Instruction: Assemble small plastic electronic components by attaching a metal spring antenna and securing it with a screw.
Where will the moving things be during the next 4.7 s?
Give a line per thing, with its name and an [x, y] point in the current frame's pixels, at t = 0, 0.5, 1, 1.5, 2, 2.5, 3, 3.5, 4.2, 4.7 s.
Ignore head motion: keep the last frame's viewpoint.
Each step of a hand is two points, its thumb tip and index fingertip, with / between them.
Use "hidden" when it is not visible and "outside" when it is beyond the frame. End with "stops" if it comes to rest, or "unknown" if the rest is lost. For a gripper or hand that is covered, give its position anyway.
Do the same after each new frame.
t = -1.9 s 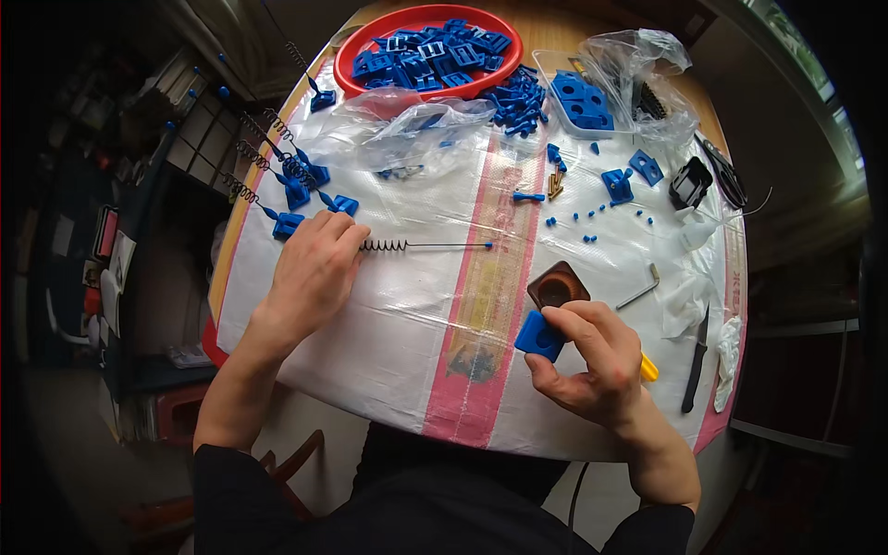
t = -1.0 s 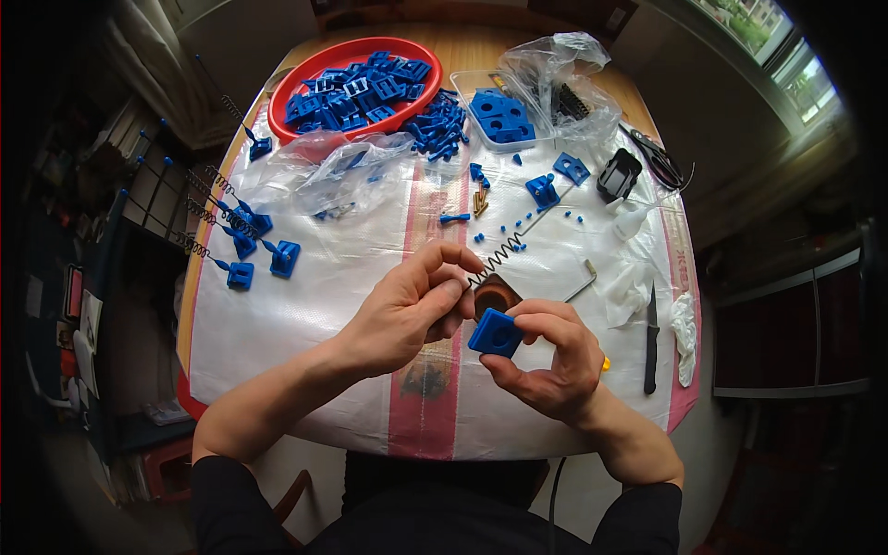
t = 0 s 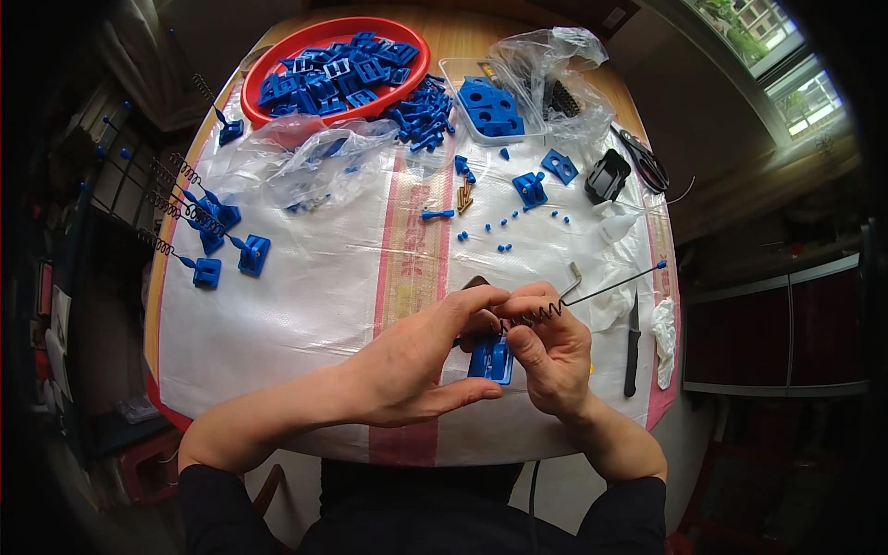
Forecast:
black spring antenna with blue ends: [536, 315] [628, 329] [581, 372] [575, 373] [578, 371] [581, 375] [581, 379] [571, 384] [559, 377] [498, 258]
blue square plastic base: [490, 359] [451, 314] [449, 308] [446, 310] [441, 311] [423, 302] [446, 301] [442, 300] [446, 312] [458, 323]
left hand: [492, 396]/[507, 293] [463, 347]/[467, 287] [452, 337]/[459, 268] [457, 340]/[453, 274] [463, 349]/[459, 279] [448, 328]/[451, 284] [428, 277]/[455, 283] [441, 322]/[464, 265] [443, 327]/[463, 283] [458, 323]/[469, 305]
right hand: [510, 336]/[504, 302] [605, 341]/[598, 304] [549, 375]/[573, 341] [552, 387]/[568, 342] [549, 379]/[570, 338] [555, 387]/[573, 347] [543, 383]/[571, 355] [526, 385]/[558, 365] [509, 379]/[539, 350] [464, 306]/[473, 262]

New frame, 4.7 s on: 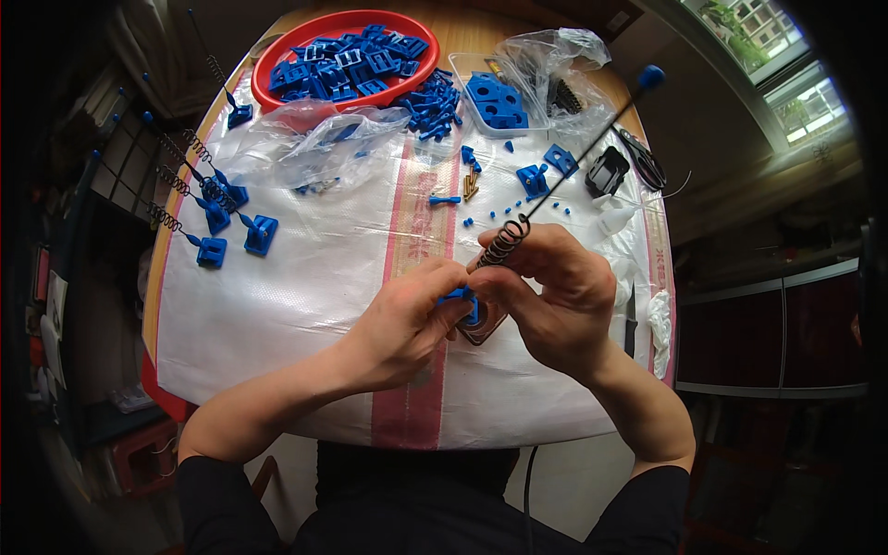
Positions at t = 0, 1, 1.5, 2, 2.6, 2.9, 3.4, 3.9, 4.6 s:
black spring antenna with blue ends: [506, 240] [332, 160] [328, 160] [313, 204] [313, 203] [310, 210] [312, 206] [310, 206] [308, 214]
blue square plastic base: [465, 304] [414, 247] [408, 244] [417, 249] [418, 251] [418, 252] [418, 250] stops
left hand: [465, 304]/[476, 287] [397, 222]/[416, 224] [392, 219]/[404, 214] [398, 232]/[412, 225] stops
right hand: [475, 281]/[485, 239] [486, 197]/[485, 195] [480, 217]/[466, 198] [429, 265]/[431, 237] [426, 269]/[431, 243] [427, 270]/[432, 242] [429, 268]/[434, 240] [431, 268]/[438, 241] [434, 264]/[444, 238]

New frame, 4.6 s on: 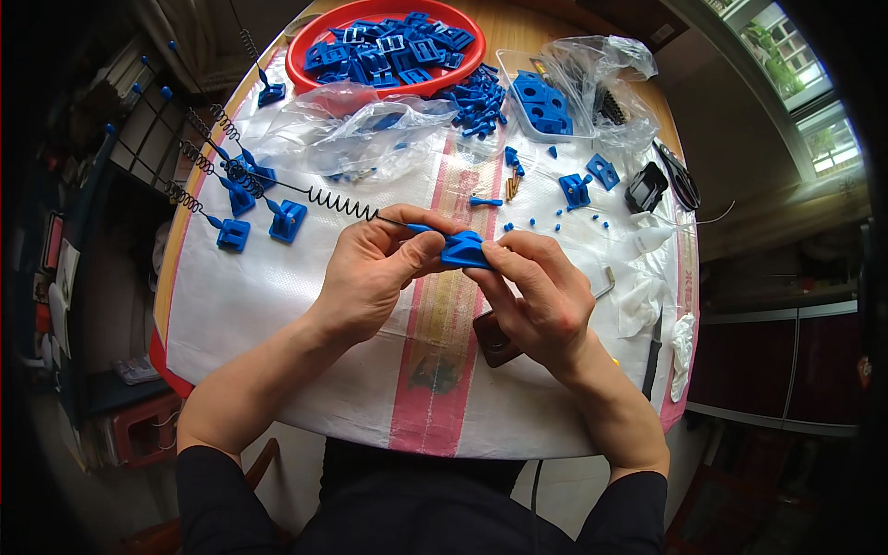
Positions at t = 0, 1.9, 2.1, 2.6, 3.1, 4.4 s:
black spring antenna with blue ends: [343, 205] [352, 205] [350, 205] [347, 202] [358, 209] [379, 231]
blue square plastic base: [465, 251] [468, 249] [468, 249] [466, 246] [476, 256] [497, 284]
small brass screw: hidden hidden hidden [516, 246] [503, 276] hidden
left hand: [436, 232]/[453, 227] [436, 232]/[455, 224] [435, 230]/[452, 224] [433, 230]/[450, 221] [449, 239]/[464, 231] [477, 306]/[487, 270]
right hand: [474, 270]/[489, 245] [481, 267]/[493, 246] [479, 267]/[491, 246] [518, 253]/[512, 223] [523, 280]/[514, 258] [487, 312]/[510, 276]

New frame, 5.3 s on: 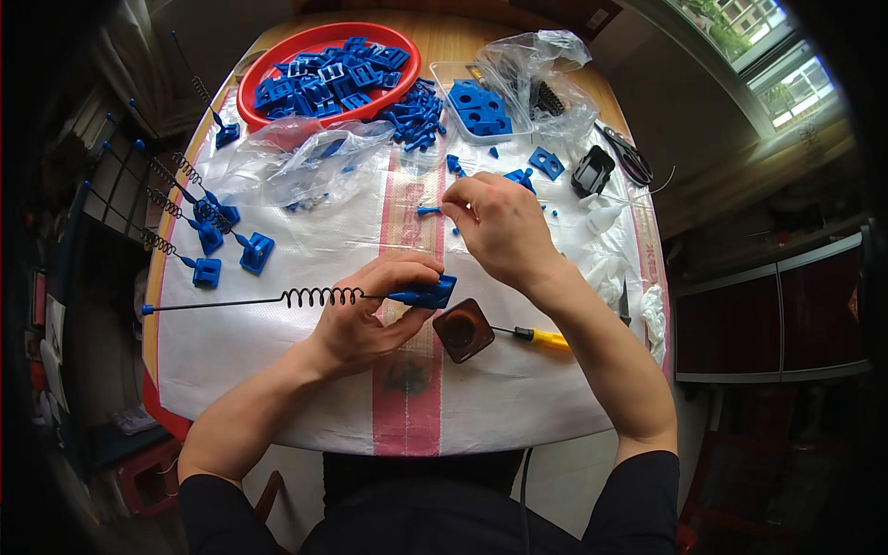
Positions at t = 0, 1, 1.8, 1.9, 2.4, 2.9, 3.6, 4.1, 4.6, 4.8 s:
black spring antenna with blue ends: [323, 297] [340, 320] [334, 317] [333, 321] [302, 298] [296, 261] [300, 258] stops
blue square plastic base: [433, 291] [441, 303] [437, 303] [435, 304] [428, 289] [418, 261] [415, 256] stops
yellow-handled screwdriver: [540, 337] [540, 337] [540, 337] [540, 337] [540, 337] [553, 343] [486, 321] [483, 323] [466, 325] [466, 326]
small brass screw: hidden [452, 287] [453, 297] [455, 298] hidden hidden hidden [417, 259] stops
left hand: [428, 312]/[437, 275] [441, 323]/[444, 292] [438, 323]/[447, 277] [436, 322]/[446, 278] [427, 308]/[428, 269] [420, 279]/[414, 246] [416, 273]/[410, 243] stops
right hand: [448, 210]/[452, 206] [460, 289]/[461, 280] [463, 303]/[456, 289] [462, 303]/[455, 288] [499, 297]/[499, 265] [571, 360]/[579, 342] [492, 348]/[507, 331] [486, 352]/[501, 333] [476, 361]/[480, 338] [476, 362]/[477, 341]

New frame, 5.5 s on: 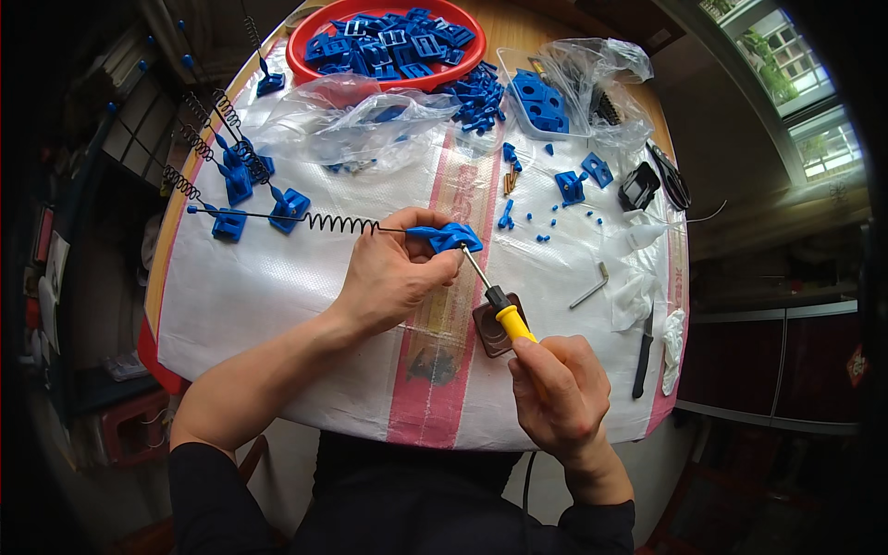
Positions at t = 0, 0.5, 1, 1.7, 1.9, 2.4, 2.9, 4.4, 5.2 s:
black spring antenna with blue ends: [343, 225] [335, 233] [332, 239] [333, 266] [333, 270] [333, 274] [331, 277] [339, 296] [329, 295]
blue square plastic base: [457, 239] [451, 236] [445, 233] [446, 240] [445, 238] [446, 238] [446, 237] [442, 236] [449, 217]
yellow-handled screwdriver: [511, 321] [521, 305] [508, 300] stops
small brass screw: [463, 247] [458, 244] [451, 241] [452, 249] [453, 248] [453, 247] [453, 246] [454, 246] [452, 231]
left hand: [453, 256]/[450, 227] [455, 251]/[445, 225] [446, 250]/[437, 224] [448, 258]/[436, 229] [448, 256]/[436, 229] [451, 258]/[437, 229] [451, 257]/[434, 227] [448, 258]/[436, 220] [443, 244]/[430, 206]
right hand: [516, 359]/[520, 341] [510, 349]/[547, 316] [510, 339]/[540, 319] [517, 337]/[553, 312] [514, 343]/[554, 303] [513, 347]/[551, 313] [517, 335]/[550, 311] [524, 332]/[549, 310] [513, 331]/[534, 308]

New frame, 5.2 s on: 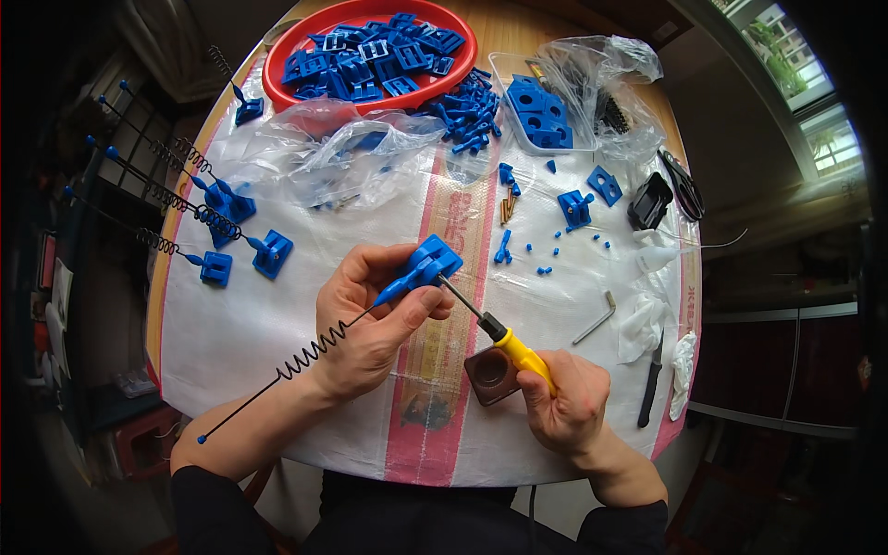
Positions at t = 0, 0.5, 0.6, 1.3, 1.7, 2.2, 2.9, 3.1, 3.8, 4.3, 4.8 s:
black spring antenna with blue ends: [314, 351] [329, 365] [342, 372] [371, 373] [381, 381] [361, 411] [362, 412] [362, 413] [450, 428] [383, 433] [390, 435]
blue square plastic base: [436, 261] [431, 260] [433, 263] [442, 274] [445, 279] [431, 331] [427, 325] [429, 326] [447, 306] [436, 334] [444, 338]
yellow-handled screwdriver: [508, 343] [513, 333] [519, 330] [528, 332] [526, 340] [509, 366] [495, 372] [494, 374] [533, 345] [520, 376] [525, 377]
small brass screw: [440, 276] [441, 276] [447, 273] [453, 287] [457, 291] hidden hidden hidden [456, 302] [439, 333] [446, 340]
left hand: [429, 292]/[416, 247] [433, 297]/[415, 256] [435, 301]/[419, 249] [421, 276]/[427, 267] [433, 285]/[443, 253] [437, 290]/[457, 304] [434, 278]/[443, 302] [437, 280]/[442, 304] [440, 284]/[465, 289] [444, 291]/[452, 324] [450, 300]/[449, 327]
right hand: [508, 375]/[532, 351] [536, 354]/[534, 345] [545, 349]/[538, 346] [527, 354]/[546, 330] [539, 350]/[537, 352] [507, 386]/[523, 359] [485, 391]/[517, 385] [486, 385]/[501, 399] [539, 356]/[540, 351] [511, 392]/[538, 380] [514, 393]/[536, 391]

